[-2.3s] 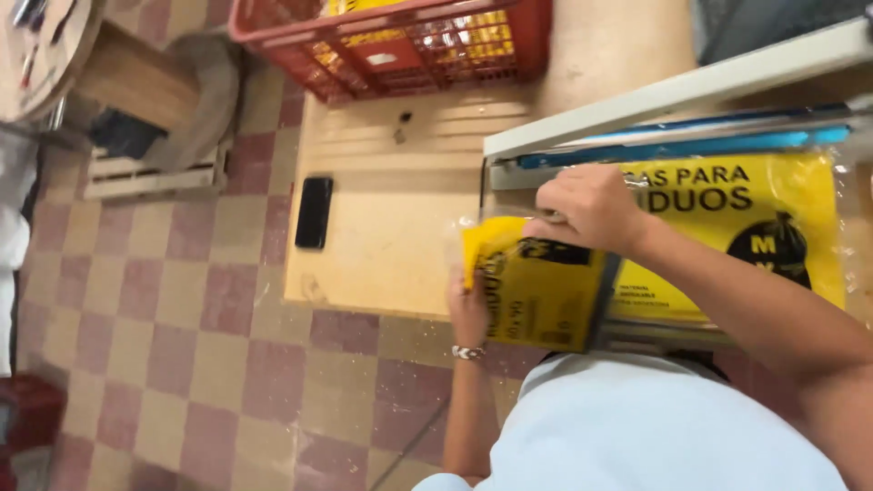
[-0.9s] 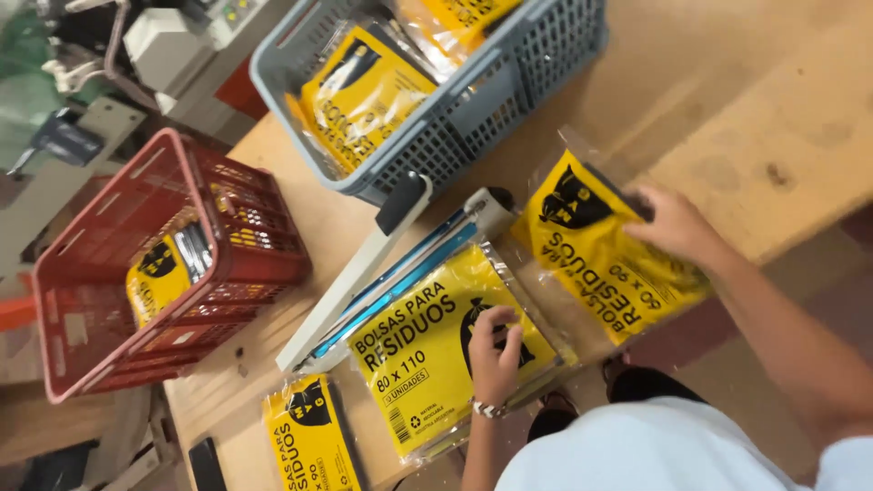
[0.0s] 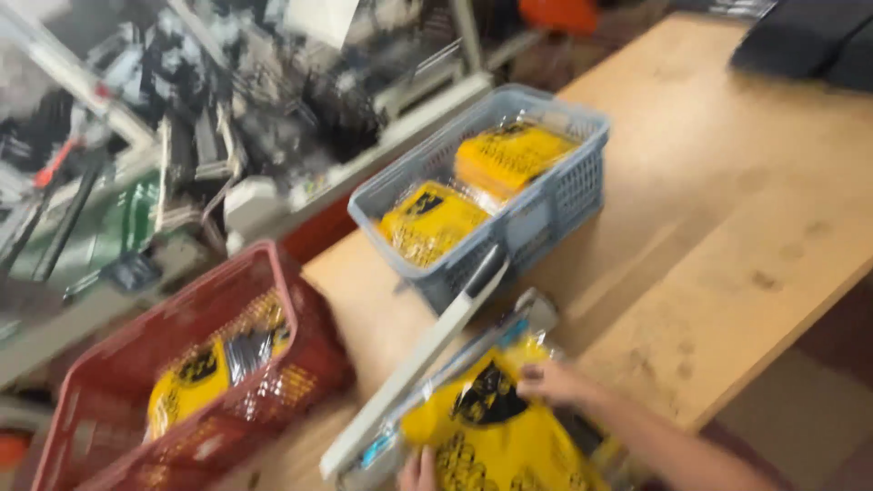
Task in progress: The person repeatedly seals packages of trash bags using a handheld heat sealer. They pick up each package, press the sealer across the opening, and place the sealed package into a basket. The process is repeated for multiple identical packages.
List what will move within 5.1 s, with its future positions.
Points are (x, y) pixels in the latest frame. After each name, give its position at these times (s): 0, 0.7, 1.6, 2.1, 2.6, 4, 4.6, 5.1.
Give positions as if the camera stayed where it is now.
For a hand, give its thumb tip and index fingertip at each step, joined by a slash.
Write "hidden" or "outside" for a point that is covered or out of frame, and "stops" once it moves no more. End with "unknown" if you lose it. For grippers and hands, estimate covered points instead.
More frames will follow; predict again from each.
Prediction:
yellow 60x90 trash bag package: (502, 434) (486, 475) (474, 457) (473, 413) (473, 413) outside outside outside
white lever heat sealer: (434, 371) (434, 371) (450, 378) (433, 386) (448, 376) stops
right hand: (517, 386)/(519, 378) (500, 355)/(506, 358) (422, 364)/(453, 358) (423, 368)/(451, 354) (429, 366)/(455, 351) outside (613, 164)/(604, 169) (458, 225)/(469, 196)

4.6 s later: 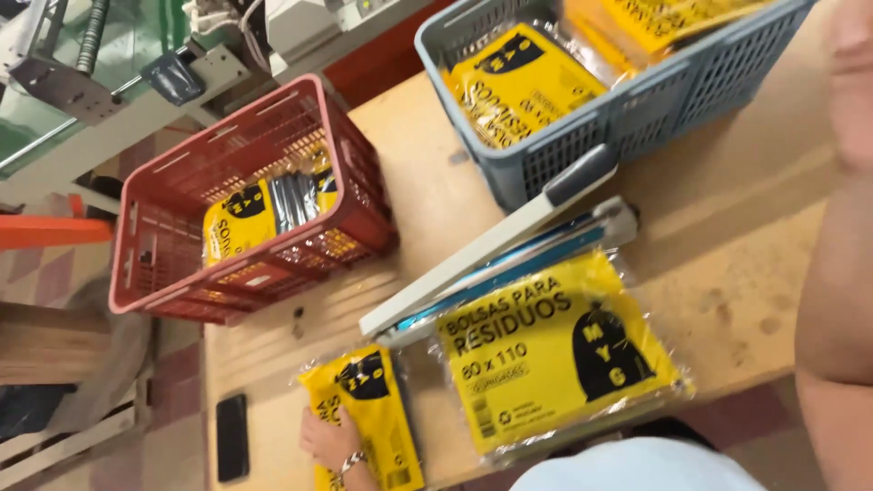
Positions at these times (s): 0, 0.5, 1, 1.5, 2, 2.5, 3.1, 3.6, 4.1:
yellow 60x90 trash bag package: (521, 85) (516, 92) (516, 65) (574, 238) (558, 385) (540, 357) (535, 348) (538, 351) (543, 355)
white lever heat sealer: (498, 259) (498, 259) (498, 259) (498, 259) (498, 259) (498, 259) (507, 256) (514, 264) (517, 267)
right hand: (866, 37)/(842, 44) (555, 90)/(579, 49) (527, 63)/(533, 49) (674, 240)/(682, 214) (587, 328)/(591, 315) (561, 252)/(563, 251) (466, 236)/(490, 225) (481, 258)/(506, 247) (482, 259)/(510, 250)

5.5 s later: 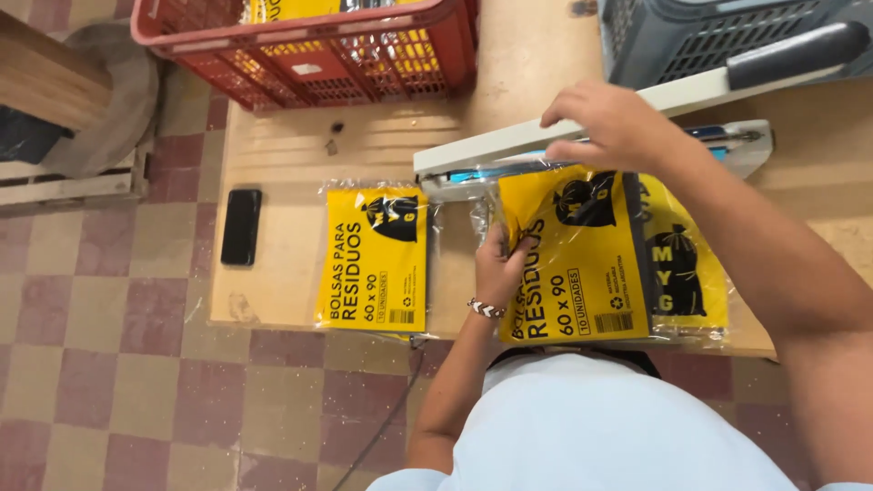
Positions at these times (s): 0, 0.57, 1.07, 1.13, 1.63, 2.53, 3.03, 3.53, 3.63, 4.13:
yellow 60x90 trash bag package: (573, 254) (508, 298) (376, 264) stops
yellow 60x90 trash bag package: outside outside outside outside outside outside (611, 260) (591, 268) (593, 258) (588, 246)
left hand: (528, 242)/(520, 239) (461, 290)/(459, 287) (352, 245)/(338, 252) (355, 246)/(331, 243) (444, 270)/(412, 256) (562, 223)/(547, 192) (548, 246)/(550, 240) (519, 211)/(520, 222) (516, 201)/(514, 213) (494, 197)/(498, 208)
right hand: (547, 150)/(550, 127) (459, 254)/(498, 242) (633, 253)/(629, 204) (717, 226)/(798, 158) outside outside (685, 278)/(680, 248) (678, 180)/(664, 185) (668, 162)/(664, 166) (659, 150)/(681, 146)

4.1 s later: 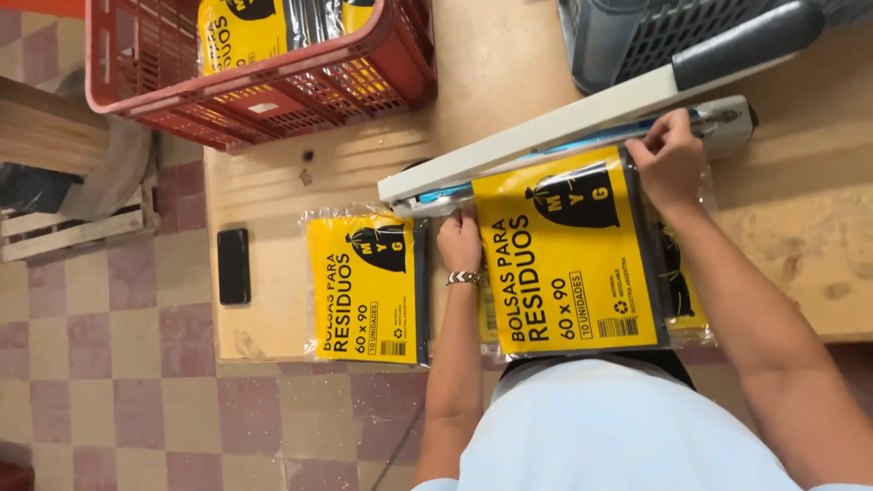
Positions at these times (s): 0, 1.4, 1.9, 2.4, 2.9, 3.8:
yellow 60x90 trash bag package: (570, 252) (566, 256) (564, 258) (564, 258) (533, 284) (371, 292)
white lever heat sealer: (573, 139) (568, 158) (564, 157) (564, 154) (531, 165) (531, 165)
left hand: (467, 214)/(475, 222) (500, 221)/(498, 234) (521, 228)/(503, 237) (517, 231)/(508, 244) (478, 280)/(471, 270) (336, 287)/(324, 287)
right hand: (630, 145)/(652, 139) (544, 142)/(585, 135) (545, 142)/(584, 144) (547, 116)/(568, 116) (484, 221)/(490, 194) (520, 269)/(513, 244)

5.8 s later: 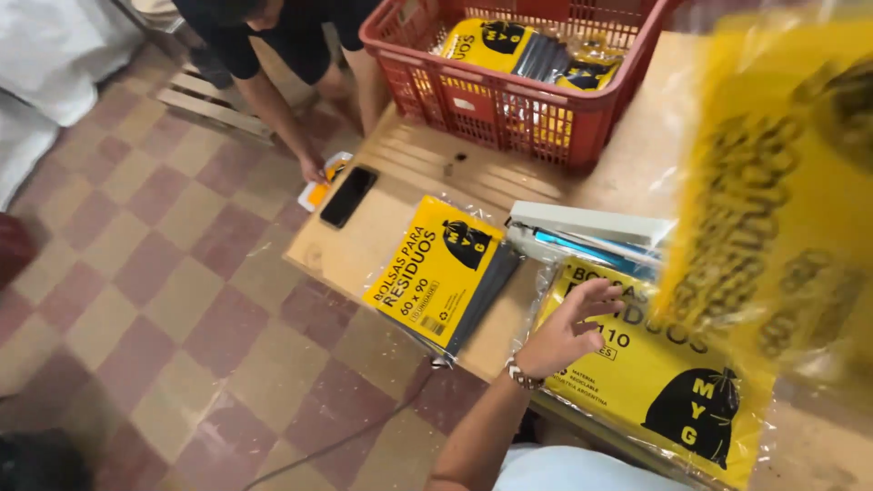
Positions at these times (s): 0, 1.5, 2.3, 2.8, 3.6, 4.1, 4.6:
yellow 60x90 trash bag package: hidden (625, 346) (620, 352) (608, 321) (626, 343) stops
white lever heat sealer: (600, 239) (600, 239) (645, 246) (658, 254) (678, 267) (686, 264) (669, 250)
left hand: (609, 338)/(609, 279) (568, 259)/(563, 270) (568, 253)/(560, 280) (392, 303)/(444, 273) (580, 294)/(556, 275) (598, 273)/(567, 264) (604, 282)/(580, 289)

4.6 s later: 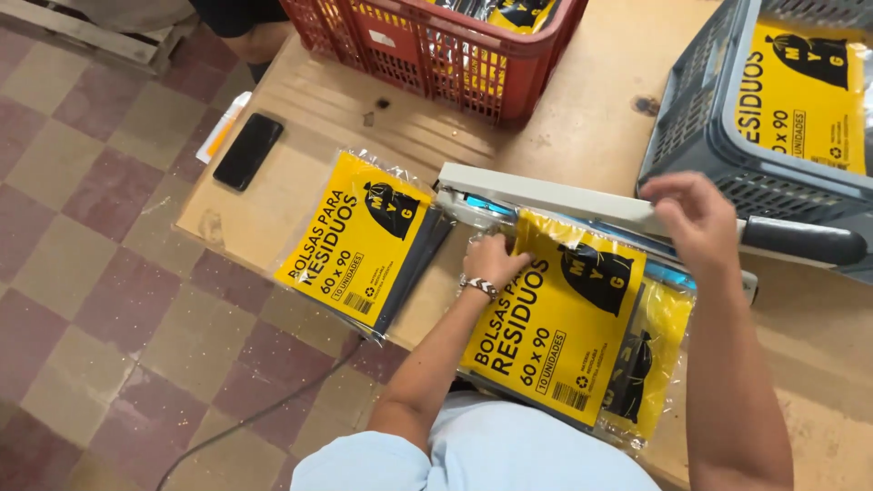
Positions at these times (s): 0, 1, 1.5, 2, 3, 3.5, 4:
yellow 60x90 trash bag package: (557, 316) (365, 234) (362, 237) (362, 237) (366, 236) (346, 170) outside
left hand: (537, 254)/(513, 262) (355, 216)/(330, 194) (208, 195)/(268, 166) (324, 209)/(295, 207) (343, 216)/(345, 224) (274, 149)/(332, 159) (289, 215)/(318, 213)
right hand: (661, 203)/(649, 189) (420, 239)/(439, 232) (512, 230)/(467, 231) (474, 249)/(459, 264) (359, 234)/(388, 241) (374, 181)/(382, 175) outside

